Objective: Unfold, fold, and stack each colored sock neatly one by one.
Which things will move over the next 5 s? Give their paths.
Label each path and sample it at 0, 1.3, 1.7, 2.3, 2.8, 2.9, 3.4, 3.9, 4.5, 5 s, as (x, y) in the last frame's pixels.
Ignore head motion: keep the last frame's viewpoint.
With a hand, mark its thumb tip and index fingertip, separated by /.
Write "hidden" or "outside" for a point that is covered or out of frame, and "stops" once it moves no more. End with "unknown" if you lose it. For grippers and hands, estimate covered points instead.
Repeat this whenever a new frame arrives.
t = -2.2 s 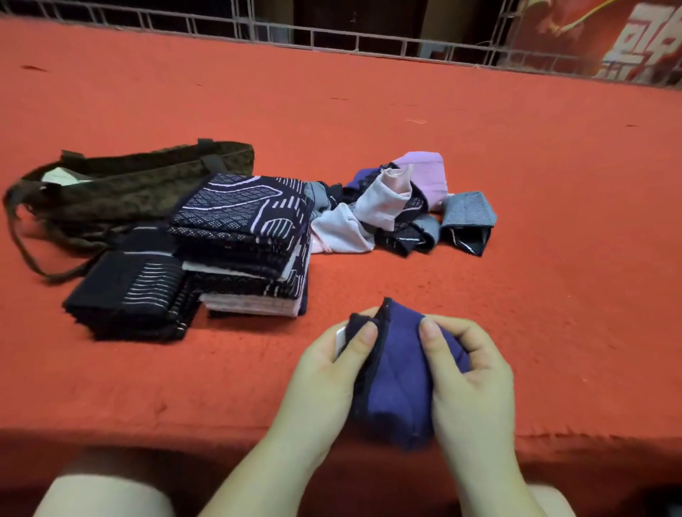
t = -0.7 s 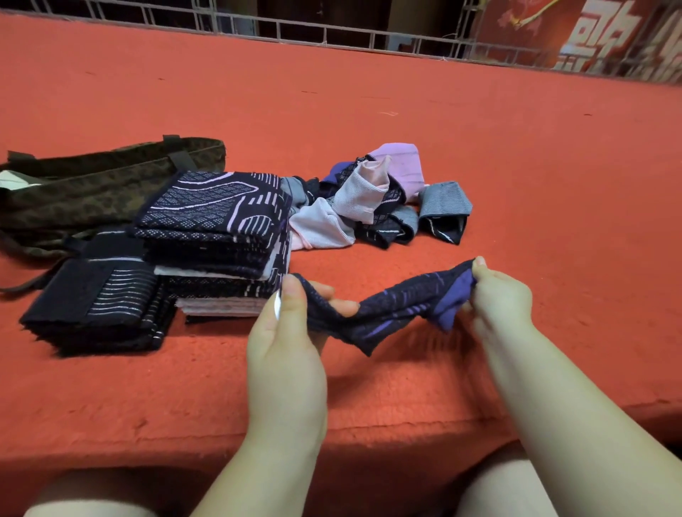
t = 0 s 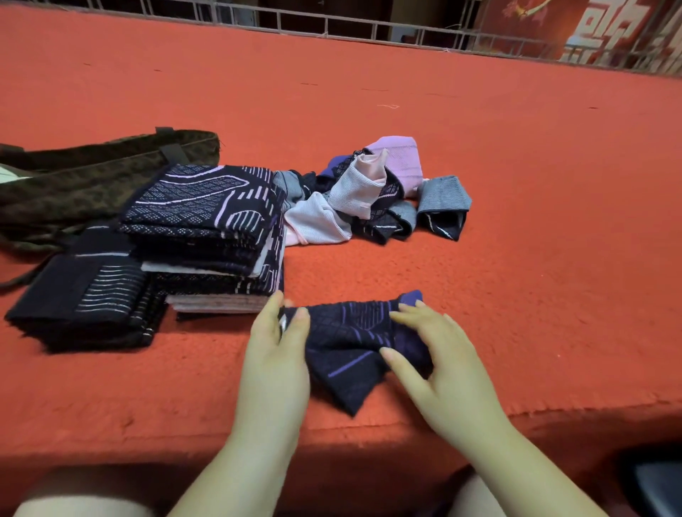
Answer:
navy sock with purple pattern: (357, 343) (375, 332) (345, 362) (333, 367) (358, 392) (360, 398) (352, 371) (341, 376) (302, 394) (294, 406)
left hand: (307, 304)/(299, 279) (333, 319)/(342, 312) (307, 300)/(321, 328) (243, 283)/(266, 298) (362, 351)/(364, 318) (380, 346)/(377, 327) (371, 450)/(365, 414) (268, 413)/(275, 387) (218, 307)/(240, 325) (217, 367)/(204, 344)
right hand: (385, 349)/(386, 316) (415, 306)/(425, 261) (354, 344)/(405, 340) (402, 360)/(427, 358) (397, 342)/(400, 340) (393, 345)/(398, 344) (377, 391)/(383, 347) (399, 414)/(383, 388) (504, 324)/(482, 308) (369, 378)/(385, 327)

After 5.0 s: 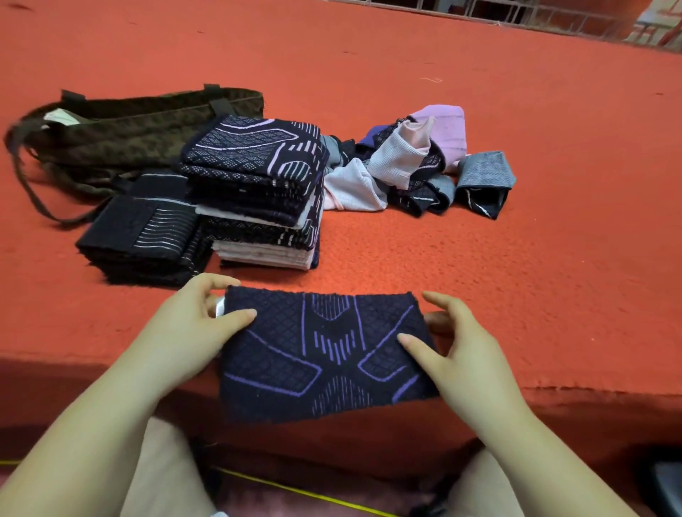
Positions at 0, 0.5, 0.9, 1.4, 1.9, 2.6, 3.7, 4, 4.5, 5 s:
navy sock with purple pattern: (325, 354) (390, 337) (401, 325) (400, 331) (424, 347) (443, 349) (315, 161) (250, 104) (254, 115) (267, 145)
left hand: (256, 311)/(245, 289) (314, 307)/(308, 261) (317, 330)/(317, 314) (328, 390)/(323, 352) (390, 331)/(367, 309) (414, 320)/(407, 295) (281, 135)/(248, 104) (215, 100)/(171, 71) (252, 103)/(262, 66) (265, 152)/(260, 121)
right hand: (398, 337)/(418, 291) (479, 309)/(493, 278) (355, 384)/(360, 343) (343, 375)/(343, 358) (407, 370)/(409, 331) (464, 348)/(483, 320) (363, 157)/(365, 162) (281, 73)/(310, 61) (257, 130)/(279, 100) (265, 160)/(282, 128)

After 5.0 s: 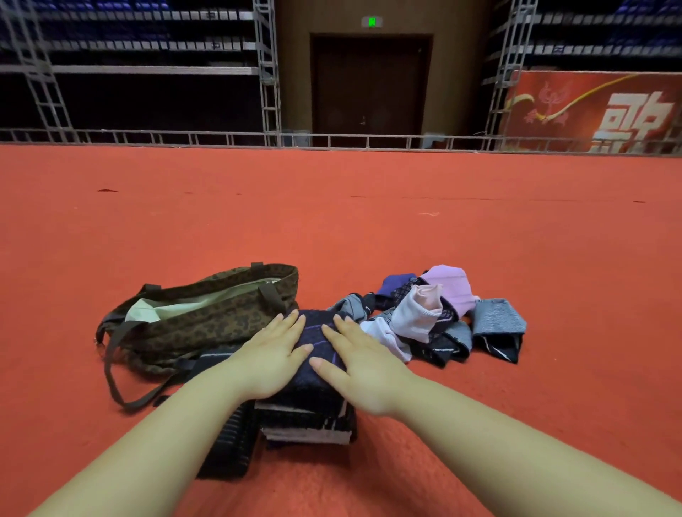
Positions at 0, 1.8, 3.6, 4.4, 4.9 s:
light pink sock: (417, 312) (489, 412) (471, 482) (434, 477) outside
left hand: (311, 342)/(304, 310) (491, 423)/(493, 405) (366, 424)/(392, 455) outside/(402, 488) outside/(407, 490)
right hand: (314, 358)/(324, 319) (488, 385)/(481, 387) (561, 443)/(542, 448) outside (508, 484)/(514, 498)

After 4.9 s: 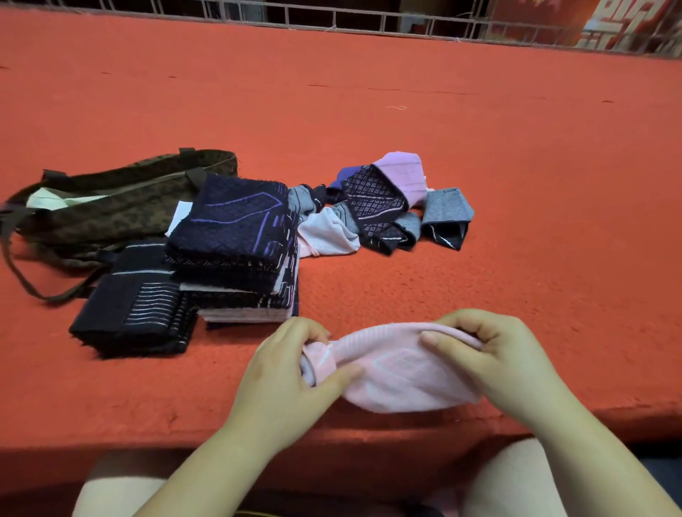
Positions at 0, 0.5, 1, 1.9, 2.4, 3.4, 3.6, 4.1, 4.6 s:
light pink sock: (396, 368) (396, 373) (401, 380) (374, 374) (392, 371) (409, 392) (407, 390) (402, 397) (356, 300)
left hand: (354, 368)/(329, 350) (317, 332)/(318, 325) (300, 340)/(306, 323) (328, 434)/(322, 376) (310, 390)/(312, 376) (383, 365)/(376, 351) (383, 364)/(373, 348) (428, 348)/(421, 351) (343, 239)/(355, 252)
right hand: (421, 337)/(423, 347) (456, 328)/(463, 337) (461, 328)/(469, 308) (387, 370)/(406, 318) (316, 399)/(311, 403) (432, 364)/(438, 324) (430, 366)/(443, 331) (432, 364)/(445, 337) (372, 318)/(361, 307)

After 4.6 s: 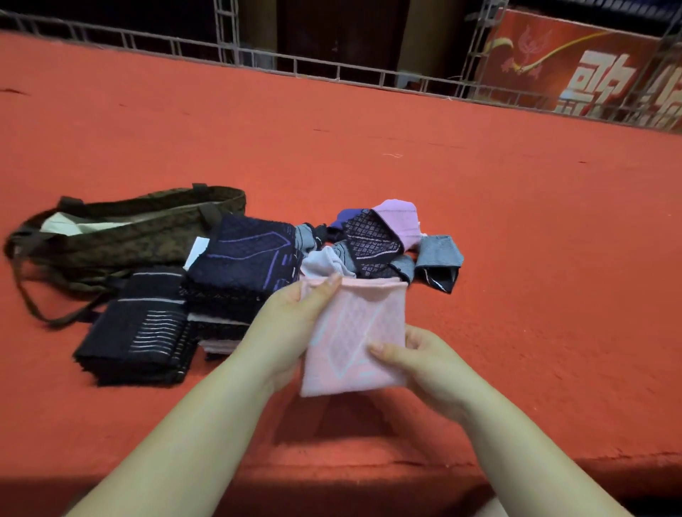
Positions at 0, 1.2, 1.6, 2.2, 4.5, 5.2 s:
light pink sock: (354, 336) (231, 239) (240, 240) (246, 250) hidden (238, 243)
black sock with white pattern and gray lining: (438, 262) (438, 262) (438, 262) (438, 262) (446, 267) (403, 313)
left hand: (346, 279)/(354, 290) (200, 222)/(188, 210) (233, 233)/(233, 207) (242, 253)/(238, 229) (447, 248)/(445, 232) (385, 271)/(393, 269)
right hand: (368, 353)/(357, 343) (238, 235)/(255, 208) (246, 244)/(257, 211) (250, 262)/(265, 231) (460, 263)/(462, 257) (413, 324)/(422, 301)

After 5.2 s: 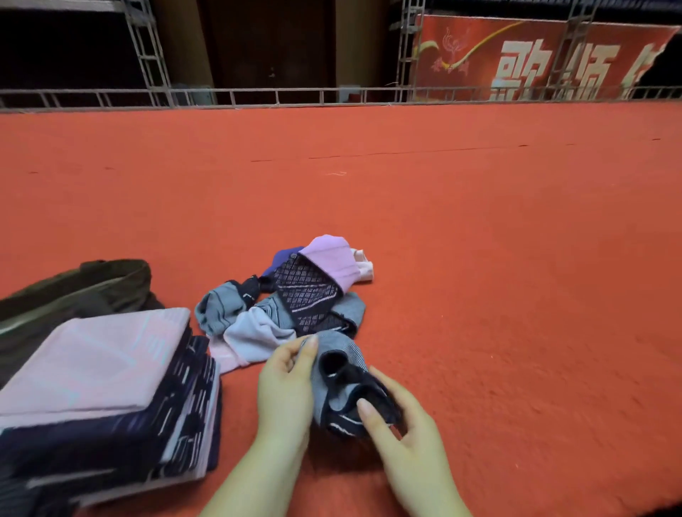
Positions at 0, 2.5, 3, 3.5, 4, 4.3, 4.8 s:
black sock with white pattern and gray lining: (346, 386) outside outside outside outside outside outside
left hand: (314, 340)/(322, 337) (211, 494)/outside outside/(242, 503) (211, 494)/(225, 506) outside/(225, 512) (220, 505)/outside outside/(231, 514)
right hand: (353, 409)/(361, 373) (471, 414)/(446, 424) (387, 509)/(388, 460) (434, 451)/(436, 469) (390, 486)/(398, 484) (403, 475)/(400, 508) (417, 508)/(406, 480)

